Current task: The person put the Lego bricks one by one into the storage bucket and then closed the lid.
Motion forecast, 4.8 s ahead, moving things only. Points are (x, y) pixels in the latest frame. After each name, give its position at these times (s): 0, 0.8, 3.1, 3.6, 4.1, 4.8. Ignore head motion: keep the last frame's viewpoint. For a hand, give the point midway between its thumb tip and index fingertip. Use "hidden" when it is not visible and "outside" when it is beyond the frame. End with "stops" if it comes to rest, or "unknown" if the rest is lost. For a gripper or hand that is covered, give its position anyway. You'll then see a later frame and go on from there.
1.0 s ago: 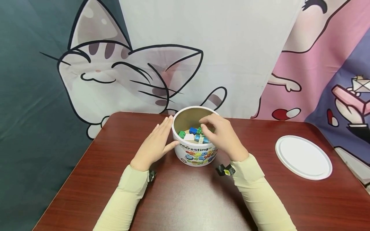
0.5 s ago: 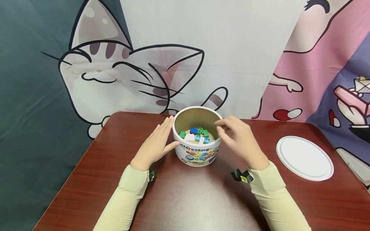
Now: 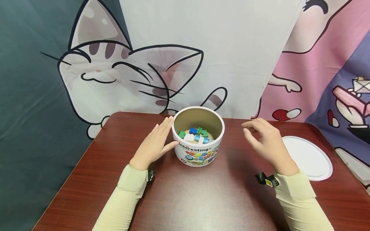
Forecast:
white round bucket lid: (305, 158) (305, 158) hidden (290, 157) (280, 153) (267, 141)
left hand: (176, 131) (209, 159) (270, 158) (267, 159) (262, 157) (253, 148)
right hand: (245, 129) (278, 136) unknown

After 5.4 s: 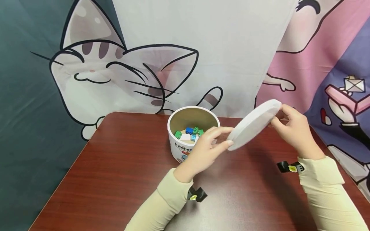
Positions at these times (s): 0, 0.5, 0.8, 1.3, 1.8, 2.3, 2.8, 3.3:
white round bucket lid: (254, 124) (237, 116) (220, 113) (198, 116) (195, 120) (196, 122) (195, 124) hidden
left hand: (235, 137) (204, 121) (187, 110) (172, 107) stops
right hand: (272, 115) (265, 109) (252, 109) (226, 117) (218, 126) (218, 131) (217, 127) unknown

